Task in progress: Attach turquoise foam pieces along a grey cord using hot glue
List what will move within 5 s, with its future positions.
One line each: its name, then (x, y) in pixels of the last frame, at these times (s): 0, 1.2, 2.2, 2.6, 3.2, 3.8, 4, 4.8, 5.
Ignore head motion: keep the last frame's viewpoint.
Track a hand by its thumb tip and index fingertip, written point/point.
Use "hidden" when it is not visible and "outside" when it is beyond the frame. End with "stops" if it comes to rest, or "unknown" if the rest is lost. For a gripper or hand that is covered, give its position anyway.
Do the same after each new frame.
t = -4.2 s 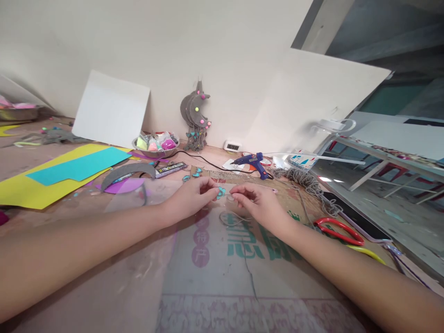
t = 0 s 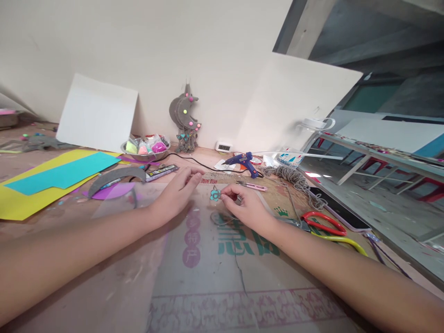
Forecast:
pink-handled thread snips: (253, 186) (248, 184) (226, 187) (225, 190) (225, 193) (225, 193) (224, 193) (225, 190) (224, 189)
left hand: (200, 174)/(205, 176) (211, 191)/(207, 199) (206, 186)/(204, 194) (206, 188)/(204, 193) (208, 190)/(205, 198) (211, 191)/(205, 199) (211, 191)/(205, 200) (208, 187)/(203, 195) (208, 187)/(203, 195)
right hand: (223, 196)/(222, 200) (249, 184)/(244, 178) (230, 194)/(221, 182) (229, 196)/(221, 186) (227, 197)/(219, 189) (228, 196)/(219, 189) (228, 197)/(219, 191) (229, 197)/(221, 185) (230, 195)/(223, 185)

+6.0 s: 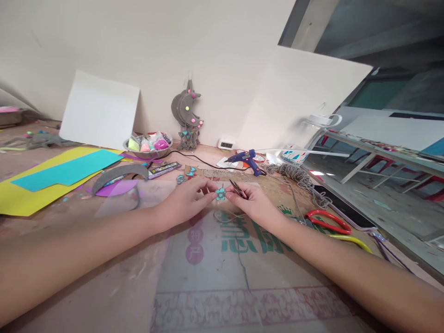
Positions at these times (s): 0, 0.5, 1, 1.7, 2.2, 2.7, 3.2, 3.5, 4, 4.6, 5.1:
pink-handled thread snips: (239, 191) (238, 191) (238, 192) (238, 194) (236, 196) (233, 186) (229, 190) stops
left hand: (215, 194)/(217, 192) (214, 200)/(226, 192) (217, 202)/(223, 187) (216, 195)/(213, 200) (217, 198)/(215, 203) (211, 188)/(209, 196) stops
right hand: (225, 194)/(226, 199) (225, 194)/(225, 201) (225, 194)/(226, 201) (224, 195)/(226, 201) (223, 198)/(224, 202) (234, 191)/(227, 180) (230, 197)/(224, 187) stops

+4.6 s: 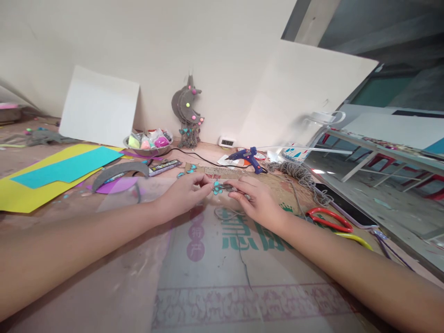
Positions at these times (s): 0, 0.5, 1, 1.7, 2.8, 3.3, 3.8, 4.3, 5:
grey cord with turquoise foam flower: (216, 188) (217, 190) (218, 192) (219, 190) (211, 175) (213, 179) (216, 183) (207, 171) (217, 185)
pink-handled thread snips: (232, 188) (231, 189) (232, 191) (238, 174) (255, 183) stops
left hand: (215, 184)/(211, 193) (215, 187)/(211, 195) (216, 188)/(212, 196) (215, 187)/(214, 194) (205, 173)/(203, 182) (209, 175)/(208, 184) (211, 177)/(211, 185) (204, 167)/(202, 177) (213, 181)/(211, 189)
right hand: (232, 194)/(224, 184) (232, 195)/(225, 185) (232, 195)/(225, 187) (240, 180)/(232, 167) (234, 215)/(232, 205) (252, 174)/(252, 181) (217, 199)/(213, 202) (238, 200)/(216, 192) (226, 187)/(219, 187)

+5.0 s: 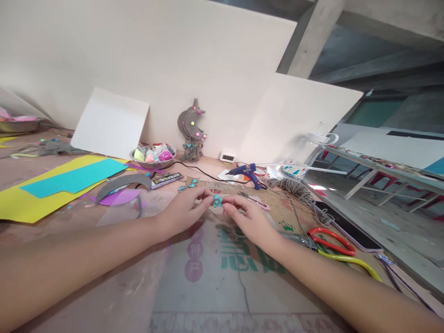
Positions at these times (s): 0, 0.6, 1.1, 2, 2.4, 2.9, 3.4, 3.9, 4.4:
blue hot glue gun: (245, 170) (245, 170) (245, 171) (243, 167) (237, 166) (257, 163) (253, 203) (250, 204) (249, 205)
right hand: (226, 204)/(219, 203) (223, 208)/(224, 215) (260, 185)/(257, 186) (241, 176)/(238, 174) (235, 175)/(232, 176) (249, 172)/(245, 171) (245, 210)/(243, 215) (243, 212)/(242, 217) (243, 214)/(250, 223)

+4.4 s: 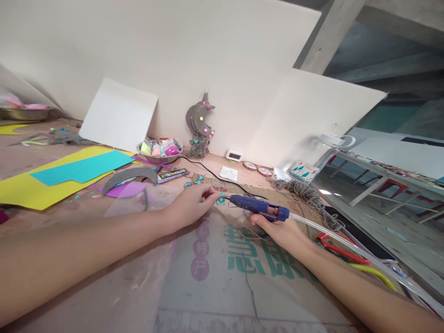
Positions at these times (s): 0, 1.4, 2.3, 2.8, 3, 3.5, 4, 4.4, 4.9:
right hand: (252, 215)/(258, 225) (251, 213)/(249, 210) (250, 212)/(249, 208) (252, 211)/(248, 210) (252, 212)/(249, 209) (252, 211)/(250, 210) (252, 210)/(250, 209) (252, 211)/(250, 212) (253, 207)/(255, 221)

